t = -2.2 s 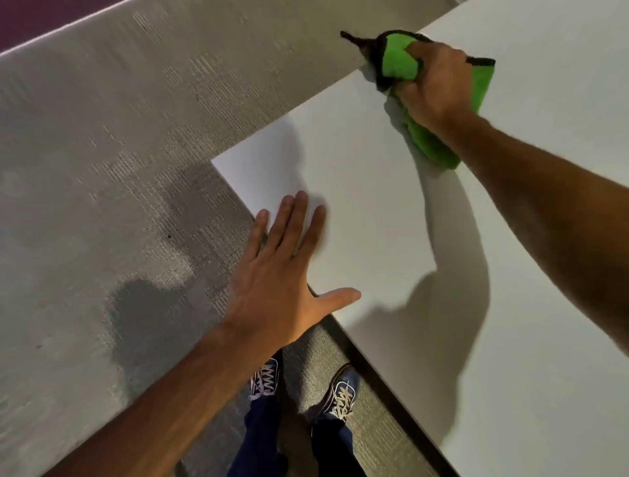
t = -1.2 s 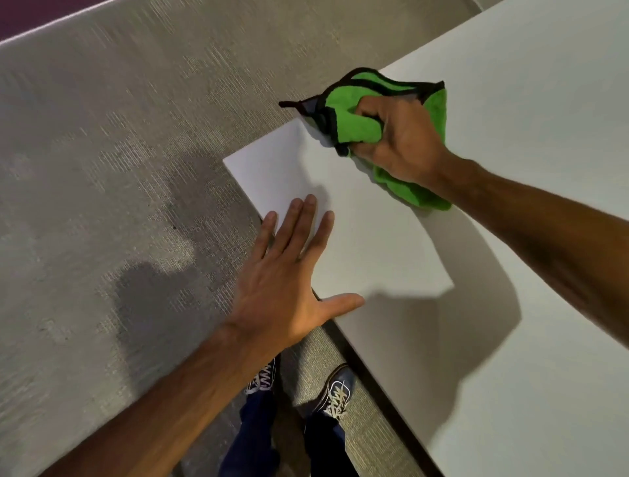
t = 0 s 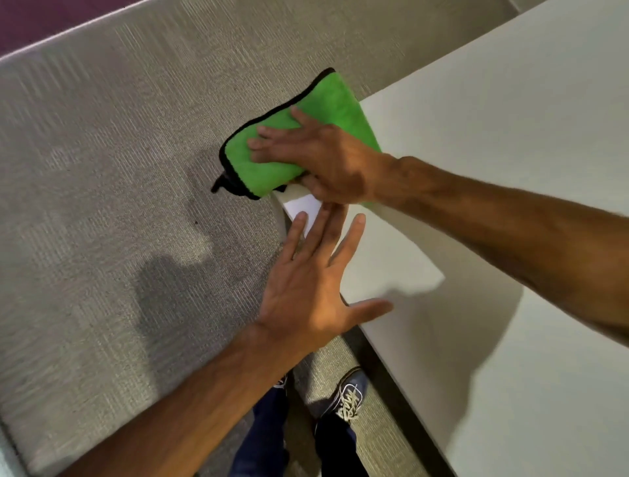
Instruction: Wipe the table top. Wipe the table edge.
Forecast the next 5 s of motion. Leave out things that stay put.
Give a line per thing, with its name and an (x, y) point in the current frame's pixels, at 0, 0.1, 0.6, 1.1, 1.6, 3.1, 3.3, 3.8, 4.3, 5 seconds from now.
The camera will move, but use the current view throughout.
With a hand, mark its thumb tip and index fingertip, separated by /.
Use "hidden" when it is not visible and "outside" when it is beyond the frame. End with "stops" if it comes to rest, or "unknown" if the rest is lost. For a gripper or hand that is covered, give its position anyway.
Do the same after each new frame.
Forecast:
green rag with black trim: (300, 133) (319, 128) (396, 133) (404, 190) (432, 138) (283, 211) (208, 318) (306, 336) (348, 290) (266, 189)
left hand: (389, 297)/(353, 213) (388, 298)/(355, 214) (385, 293)/(354, 213) (352, 257)/(320, 219) (342, 262)/(313, 208) (279, 208)/(266, 206) (180, 296)/(195, 285) (305, 342)/(319, 349) (356, 298)/(330, 275) (258, 178)/(276, 183)
right hand: (298, 167)/(270, 155) (320, 160)/(298, 145) (410, 180)/(370, 146) (416, 240)/(372, 203) (410, 176)/(399, 130) (424, 183)/(411, 166) (391, 162)/(378, 137) (383, 161)/(375, 128) (385, 153)/(375, 122) (384, 153)/(375, 120)

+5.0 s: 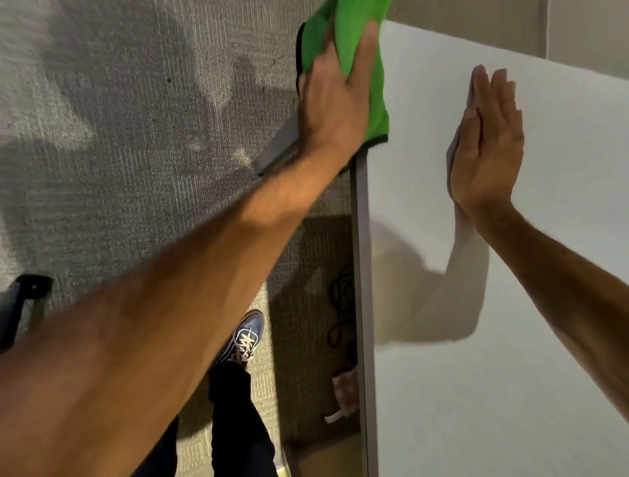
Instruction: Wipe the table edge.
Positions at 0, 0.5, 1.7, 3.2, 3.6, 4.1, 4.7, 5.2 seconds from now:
green rag with black trim: (352, 61) (368, 229) (368, 32) outside outside (466, 37) (370, 8) (482, 19)
left hand: (361, 37)/(362, 64) (385, 236)/(347, 192) (386, 43)/(340, 5) outside outside/(380, 10) (468, 28)/(475, 45) outside/(384, 27) (493, 18)/(475, 42)
right hand: (479, 109)/(487, 72) (481, 110)/(487, 71) (468, 105)/(490, 69) (472, 87)/(504, 98) (472, 87)/(494, 111) (477, 86)/(506, 92) (477, 79)/(508, 83) (478, 82)/(511, 84)

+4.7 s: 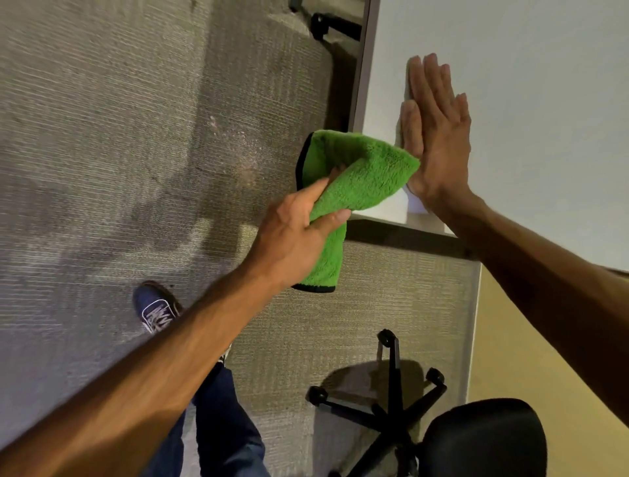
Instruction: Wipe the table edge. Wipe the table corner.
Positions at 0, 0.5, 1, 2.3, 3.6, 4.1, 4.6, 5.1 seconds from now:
green rag with black trim: (339, 197) (367, 72) (359, 168) (379, 26) (361, 142) (332, 236) (365, 220) (381, 219)
left hand: (348, 209)/(347, 182) (382, 71)/(378, 84) (375, 163)/(367, 182) (393, 15)/(389, 31) (381, 131)/(369, 157) (350, 218)/(351, 223) (367, 192)/(358, 188) (349, 166)/(344, 170)
right hand: (416, 104)/(421, 59) (420, 104)/(426, 58) (419, 105)/(427, 58) (421, 104)/(429, 58) (420, 107)/(427, 60) (408, 152)/(412, 121) (361, 279)/(377, 260) (413, 255)/(455, 240)

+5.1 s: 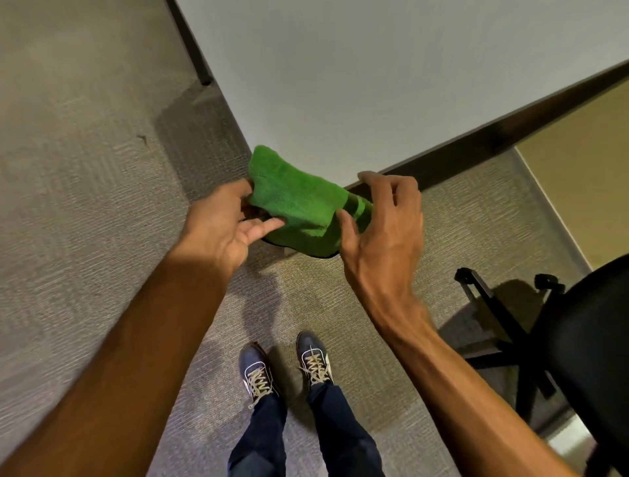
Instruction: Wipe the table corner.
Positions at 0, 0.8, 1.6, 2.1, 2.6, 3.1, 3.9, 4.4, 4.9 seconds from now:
green rag with black trim: (303, 205) (333, 177) (353, 161) (378, 155) (378, 165) (376, 155) (378, 140) (377, 132) (391, 103)
left hand: (254, 187)/(259, 190) (281, 151)/(279, 157) (269, 154)/(282, 111) (301, 159)/(288, 106) (293, 127)/(287, 87) stops
right hand: (341, 213)/(364, 180) (381, 138)/(388, 122) (347, 136)/(337, 122) (380, 134)/(369, 133) (365, 170)/(363, 159) (338, 143)/(338, 132) (369, 146)/(349, 128) (355, 146)/(341, 120) (357, 83)/(348, 58)

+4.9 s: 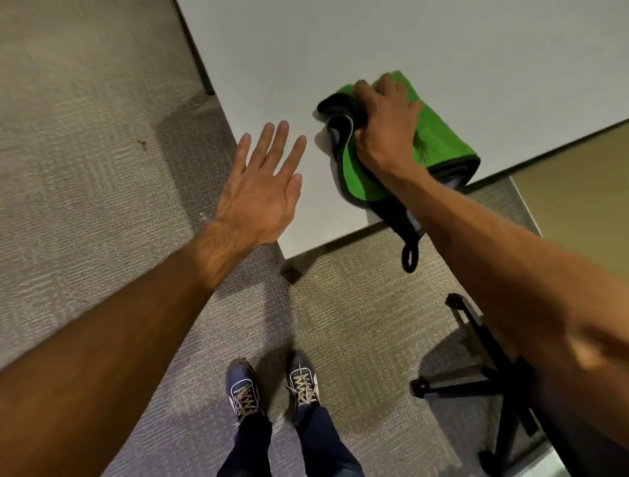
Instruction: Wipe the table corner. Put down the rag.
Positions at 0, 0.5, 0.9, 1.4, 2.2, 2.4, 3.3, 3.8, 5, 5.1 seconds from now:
green rag with black trim: (398, 152) (404, 162) (401, 179) (371, 196) (371, 195) (370, 202) (388, 197) (616, 297) outside outside
left hand: (299, 173)/(296, 132) (296, 172)/(295, 132) (293, 172)/(291, 130) (280, 171)/(269, 143) (303, 194)/(293, 184) (275, 186)/(290, 181) (313, 188)/(302, 173) (378, 214)/(361, 148) outside outside
right hand: (367, 132)/(359, 105) (376, 138)/(373, 118) (373, 161)/(366, 149) (341, 205)/(335, 180) (346, 180)/(345, 169) (313, 230)/(318, 212) (441, 159)/(454, 157) outside outside outside

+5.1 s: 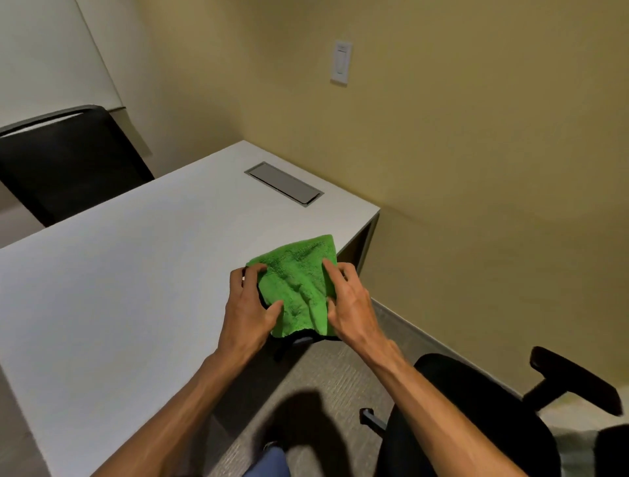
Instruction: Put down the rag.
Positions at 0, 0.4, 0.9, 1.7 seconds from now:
green rag with black trim: (297, 288) (318, 228) (330, 188) (342, 194)
left hand: (279, 302)/(266, 267) (300, 229)/(295, 207) (318, 189)/(307, 173) (339, 194)/(321, 188)
right hand: (335, 299)/(327, 260) (348, 237)/(342, 208) (355, 192)/(346, 172) (356, 189)/(343, 181)

